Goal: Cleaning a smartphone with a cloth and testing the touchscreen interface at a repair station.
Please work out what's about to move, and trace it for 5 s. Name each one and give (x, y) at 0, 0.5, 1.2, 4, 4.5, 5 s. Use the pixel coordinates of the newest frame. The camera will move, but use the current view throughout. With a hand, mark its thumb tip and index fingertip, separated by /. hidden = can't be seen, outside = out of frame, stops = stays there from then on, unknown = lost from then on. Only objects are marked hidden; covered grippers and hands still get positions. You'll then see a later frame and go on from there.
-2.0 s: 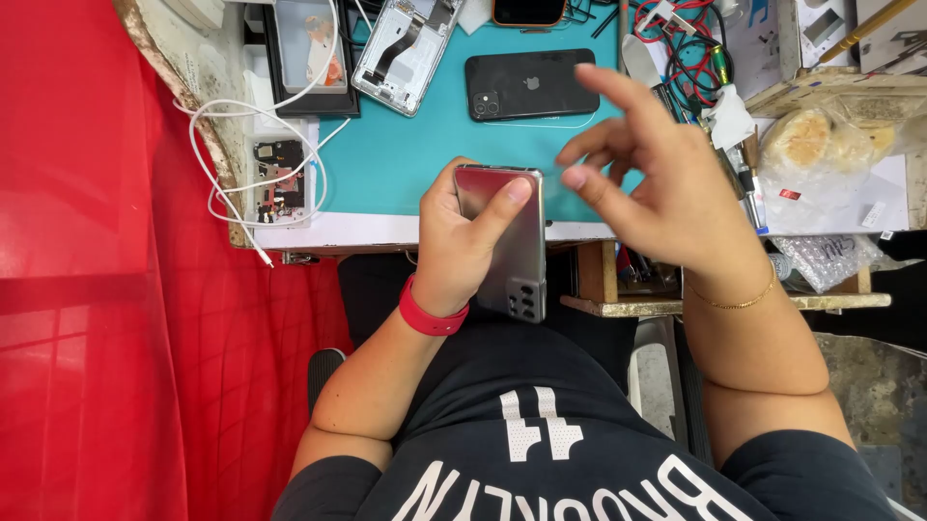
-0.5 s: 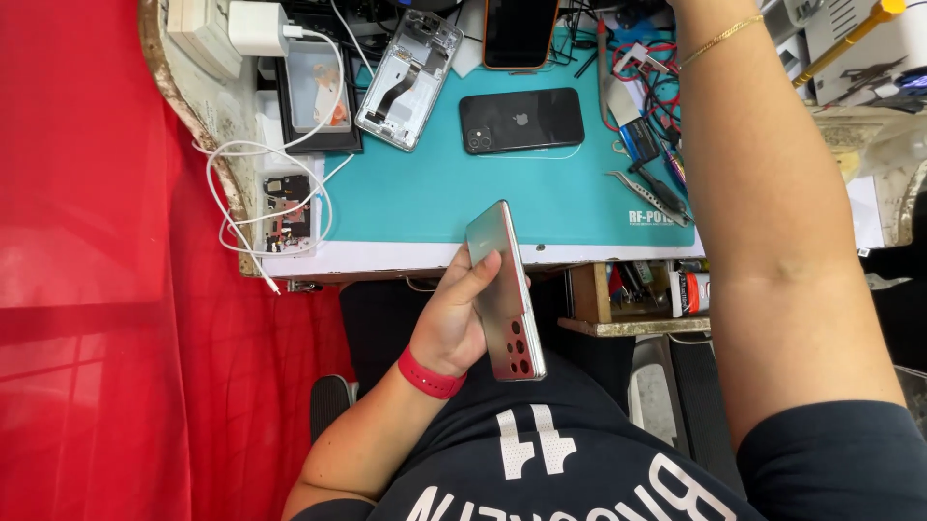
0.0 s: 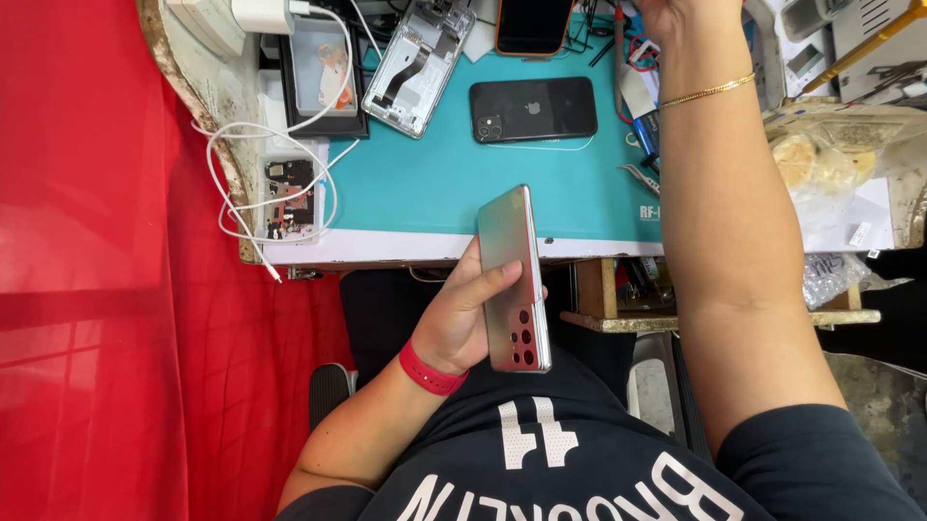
silver Samsung smartphone: (514, 279) (497, 262) (512, 253) (473, 221) (456, 192) (529, 250)
left hand: (524, 267)/(516, 233) (517, 265)/(497, 207) (528, 257)/(498, 198) (492, 243)/(468, 189) (465, 208)/(418, 167) (452, 238)/(495, 217)

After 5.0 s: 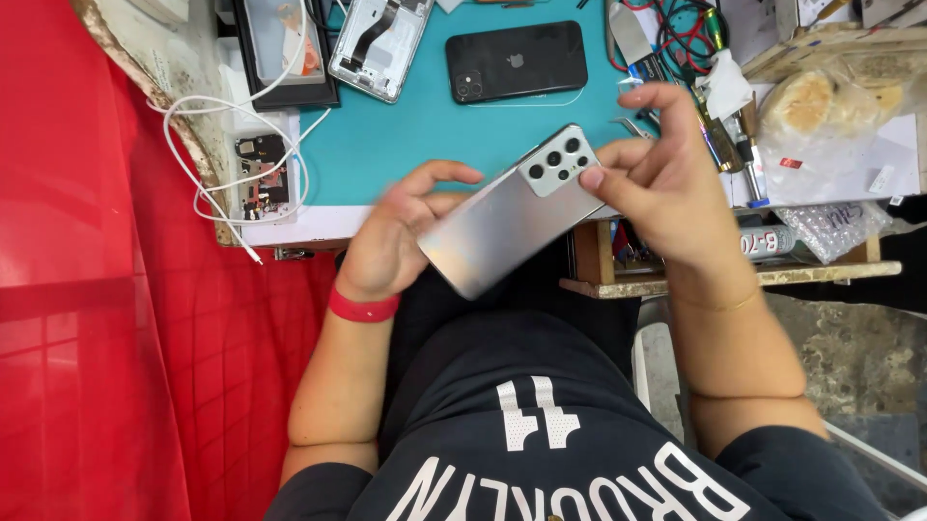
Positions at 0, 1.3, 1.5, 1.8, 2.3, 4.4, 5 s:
silver Samsung smartphone: (511, 210) (509, 195) (509, 196) (489, 204) (504, 226) (471, 171) (482, 170)
left hand: (426, 200)/(474, 176) (520, 214)/(506, 167) (535, 219)/(507, 169) (514, 216)/(502, 179) (523, 245)/(518, 201) (485, 206)/(440, 121) (500, 205)/(448, 126)
right hand: (583, 173)/(621, 114) (557, 211)/(571, 151) (553, 216)/(567, 156) (619, 209)/(574, 193) (538, 237)/(538, 257) unknown

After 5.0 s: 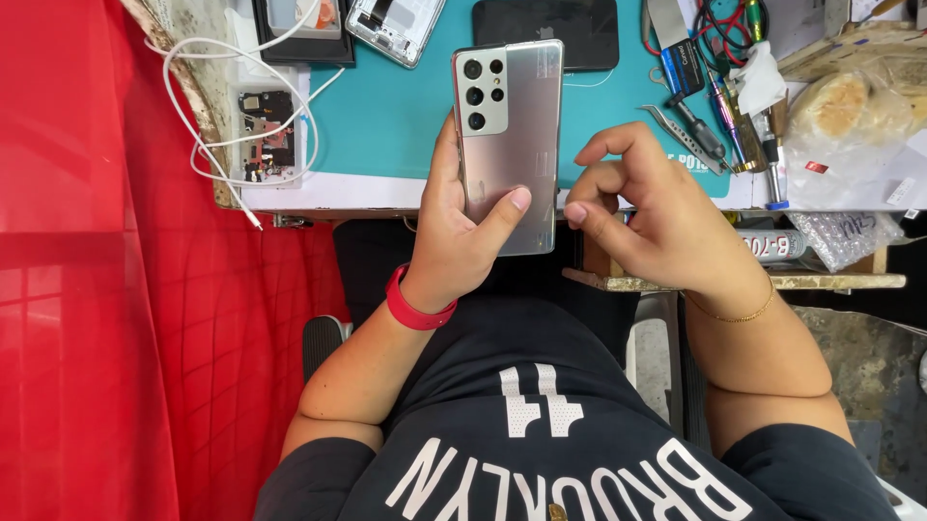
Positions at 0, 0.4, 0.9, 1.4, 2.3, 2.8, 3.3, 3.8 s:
silver Samsung smartphone: (508, 148) (512, 148) (500, 148) (513, 172) (597, 194) (593, 210) (572, 227) (552, 248)
left hand: (525, 187)/(476, 97) (550, 204)/(485, 97) (536, 204)/(464, 95) (551, 236)/(512, 128) (562, 242)/(568, 201) (565, 247)/(569, 216) (518, 217)/(575, 219) (543, 240)/(576, 217)
right hand: (574, 208)/(587, 165) (564, 211)/(576, 160) (563, 217)/(561, 220) (554, 231)/(553, 252) (644, 163)/(651, 131) (652, 182)/(664, 148) (621, 180)/(616, 159) (611, 152)/(623, 97)

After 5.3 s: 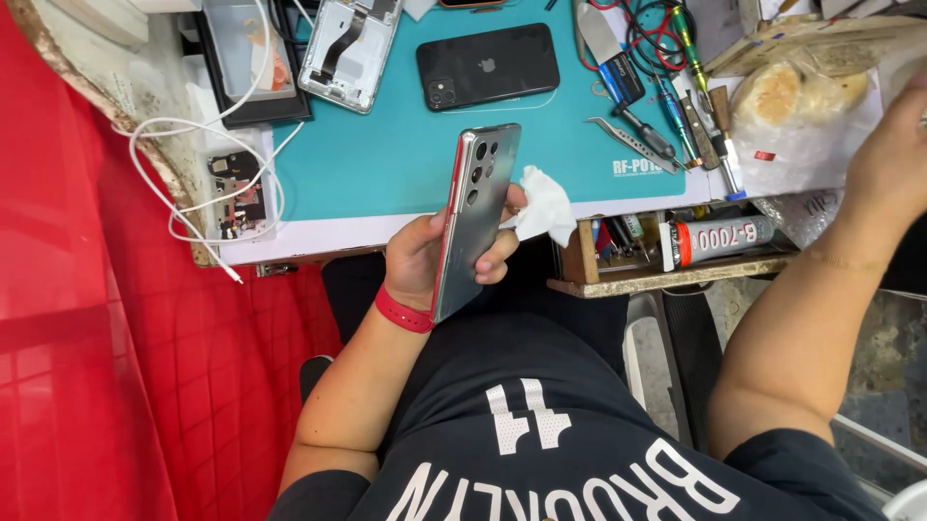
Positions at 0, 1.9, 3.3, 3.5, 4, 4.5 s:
silver Samsung smartphone: (475, 217) (486, 230) (499, 229) (498, 232) (496, 230) (462, 210)
white cleaning cloth: (543, 207) (557, 236) (503, 250) (495, 275) (498, 276) (523, 290)
left hand: (444, 219)/(512, 187) (450, 218)/(531, 209) (489, 215)/(509, 214) (489, 216)/(508, 216) (489, 210)/(506, 217) (433, 182)/(515, 187)

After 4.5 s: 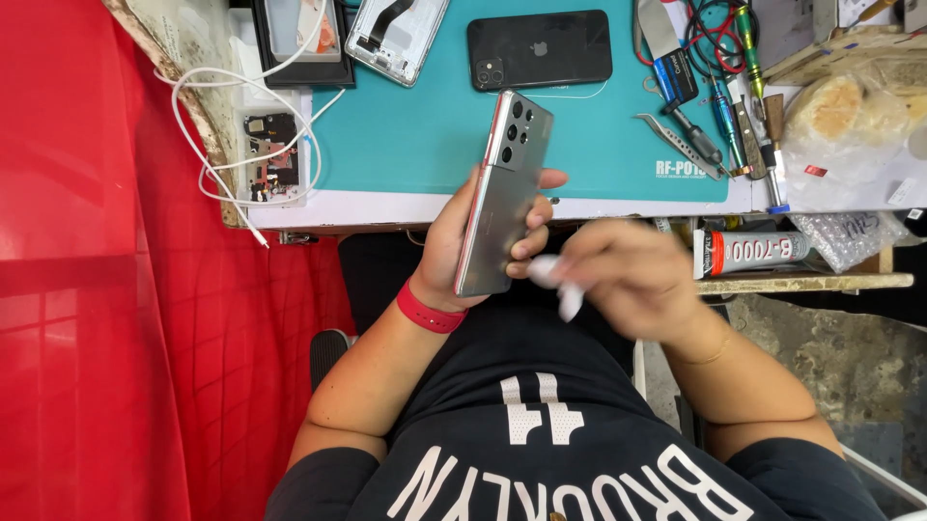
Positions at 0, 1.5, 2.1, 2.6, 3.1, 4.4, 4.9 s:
silver Samsung smartphone: (503, 194) (541, 244) (536, 246) (537, 244) (533, 242) (506, 225) (496, 215)
white cleaning cloth: (558, 282) (607, 207) (602, 196) (598, 185) (633, 164) hidden hidden
left hand: (477, 162)/(559, 175) (542, 317)/(571, 207) (547, 309)/(572, 244) (549, 302)/(571, 250) (524, 269)/(572, 222) (505, 215)/(505, 184) (500, 202)/(492, 172)
right hand: (579, 268)/(559, 269) (627, 208)/(608, 194) (591, 216)/(574, 213) (591, 206)/(571, 202) (665, 158)/(644, 145) unknown

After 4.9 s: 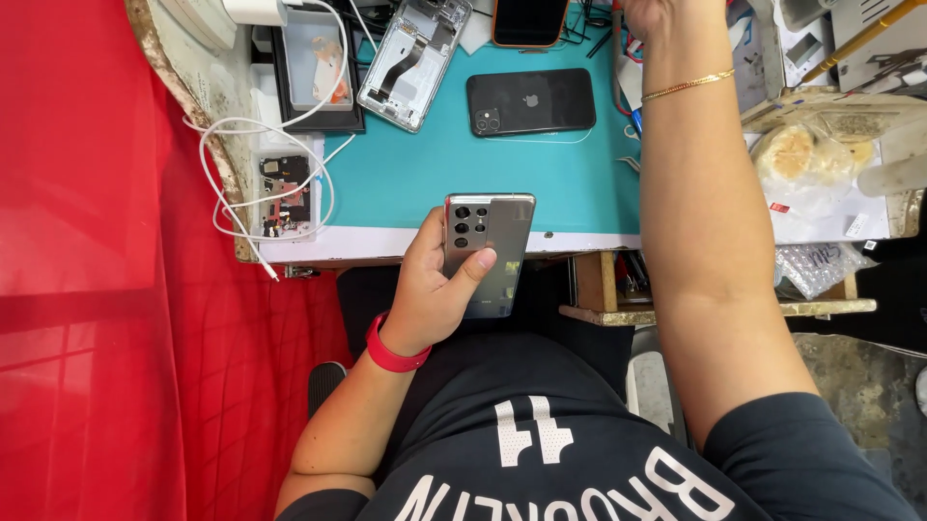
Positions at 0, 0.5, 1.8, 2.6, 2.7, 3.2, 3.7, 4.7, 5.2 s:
silver Samsung smartphone: (487, 255) (496, 268) (511, 257) (536, 294) (543, 297) (502, 250) (490, 222) (498, 236) (500, 231)
left hand: (490, 244)/(482, 216) (497, 264)/(490, 206) (512, 257)/(505, 206) (536, 304)/(528, 268) (544, 309)/(536, 271) (475, 223)/(487, 173) (448, 209)/(492, 184) (448, 230)/(466, 199) (451, 203)/(526, 189)

